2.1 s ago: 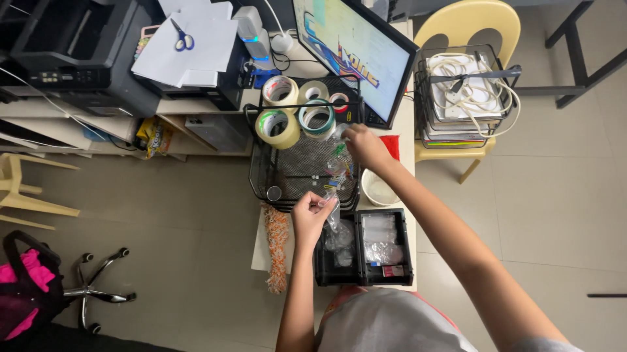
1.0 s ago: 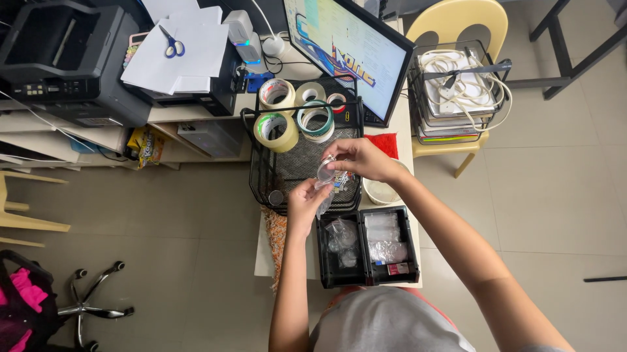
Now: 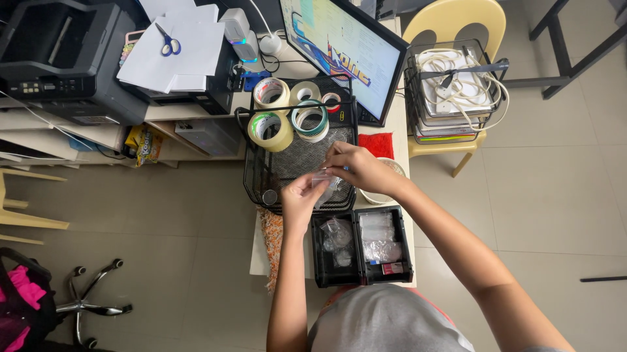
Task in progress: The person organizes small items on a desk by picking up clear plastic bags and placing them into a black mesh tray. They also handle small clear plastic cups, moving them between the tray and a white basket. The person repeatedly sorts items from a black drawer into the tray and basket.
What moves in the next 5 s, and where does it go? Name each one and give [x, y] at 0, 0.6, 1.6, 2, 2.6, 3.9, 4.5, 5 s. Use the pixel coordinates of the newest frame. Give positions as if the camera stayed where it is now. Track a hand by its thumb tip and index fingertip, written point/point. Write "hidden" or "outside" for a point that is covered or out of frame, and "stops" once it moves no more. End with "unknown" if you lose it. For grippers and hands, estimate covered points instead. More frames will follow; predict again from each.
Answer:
small clear zip bag: [324, 187] [321, 188] [312, 203] [310, 225] [328, 225] [372, 203] [375, 201] [372, 205]
left hand: [327, 183]/[325, 171] [324, 181]/[320, 164] [304, 200]/[305, 195] [304, 220]/[304, 211] [324, 232]/[326, 230] [373, 197]/[373, 194] [380, 201]/[374, 188] [376, 201]/[371, 198]
right hand: [330, 175]/[324, 167] [327, 177]/[325, 170] [318, 195]/[320, 188] [314, 220]/[316, 208] [336, 235]/[340, 226] [370, 205]/[366, 206] [371, 197]/[370, 194] [382, 194]/[377, 190]

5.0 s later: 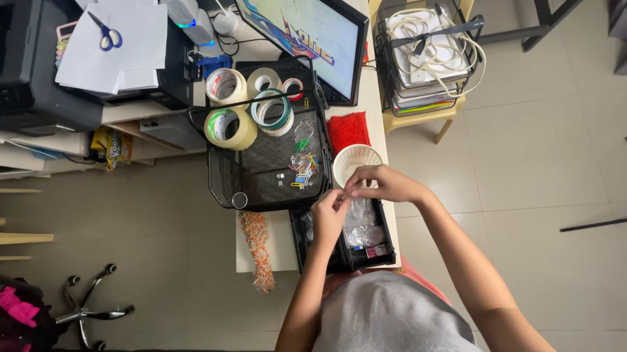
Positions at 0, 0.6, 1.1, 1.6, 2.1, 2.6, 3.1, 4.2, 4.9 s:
small clear zip bag: [347, 202] [317, 222] [301, 236] [290, 234] [289, 231] [290, 220] [288, 200] [279, 196] [267, 182]
left hand: [350, 197]/[345, 194] [316, 215]/[313, 217] [298, 227]/[298, 226] [283, 226]/[282, 216] [284, 216]/[283, 212] [284, 210]/[283, 201] [278, 196]/[279, 191] [274, 199]/[270, 195] [276, 183]/[265, 166]
right hand: [354, 191]/[349, 187] [328, 214]/[322, 203] [304, 227]/[301, 221] [301, 230]/[295, 216] [291, 225]/[295, 216] [290, 212]/[295, 208] [290, 193]/[296, 192] [285, 192]/[282, 182] [315, 142]/[300, 135]

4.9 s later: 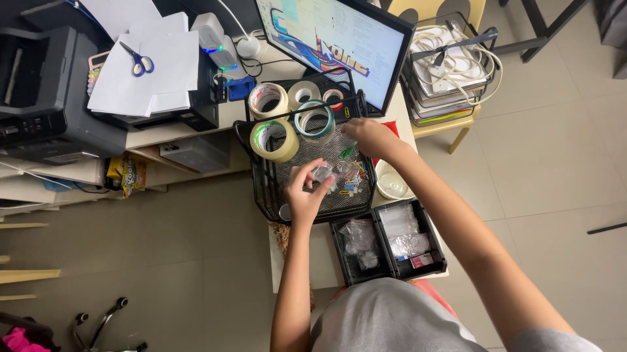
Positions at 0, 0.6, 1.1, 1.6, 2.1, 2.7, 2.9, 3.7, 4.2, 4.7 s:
small clear zip bag: [323, 176] [314, 179] [317, 178] [322, 180] [327, 187] [325, 192] [326, 193] [337, 200] [350, 213] [358, 221]
small clear round plastic cup: [345, 133] [334, 138] [326, 165] [326, 174] [328, 182] hidden hidden hidden hidden hidden
left hand: [333, 177]/[322, 160] [314, 177]/[310, 161] [330, 180]/[310, 161] [337, 185]/[318, 164] [343, 193]/[323, 166] [339, 193]/[321, 173] [337, 194]/[321, 174] [326, 195]/[327, 192] [344, 207]/[343, 206] [354, 214]/[356, 210]
right hand: [359, 140]/[344, 133] [339, 145]/[334, 138] [325, 163]/[328, 156] [328, 177]/[325, 161] [327, 179]/[333, 166] [332, 182]/[332, 174] [330, 196]/[329, 177] [348, 200]/[345, 188] [355, 208]/[355, 195] [366, 212]/[369, 214]

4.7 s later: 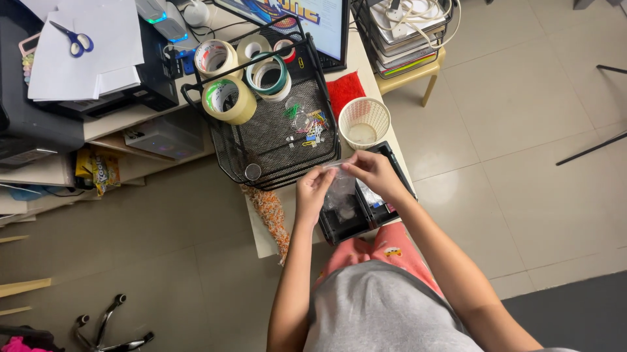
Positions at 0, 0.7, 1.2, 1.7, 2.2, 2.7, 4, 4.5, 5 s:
small clear zip bag: [339, 179] [348, 175] [369, 174] [383, 181] [382, 189] [378, 192] [373, 190] stops
crumpled clear plastic bag: [338, 197] [338, 197] [338, 197] [338, 197] [338, 197] [338, 197] [338, 197] [338, 197] [330, 184]
left hand: [334, 172]/[336, 169] [342, 191]/[340, 189] [365, 184]/[365, 180] [371, 176]/[361, 173] [378, 194]/[372, 190] [372, 196]/[373, 192] [369, 200]/[369, 198] [362, 203]/[361, 200] [336, 197]/[318, 189]
right hand: [345, 168]/[349, 171] [358, 194]/[355, 163] [378, 176]/[377, 166] [397, 183]/[394, 172] [395, 187]/[395, 185] [386, 196]/[388, 192] [380, 204]/[371, 200] [381, 204]/[375, 197] [378, 202]/[369, 194]

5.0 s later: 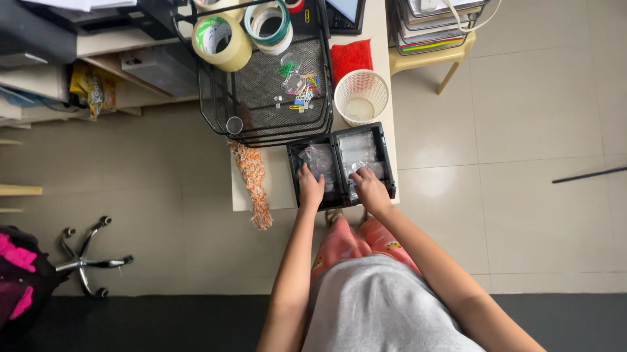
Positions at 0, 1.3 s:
crumpled clear plastic bag: [316, 159] [334, 168]
left hand: [321, 174]/[305, 162] [344, 177]/[342, 164]
right hand: [358, 188]/[350, 178] [347, 179]/[347, 165]

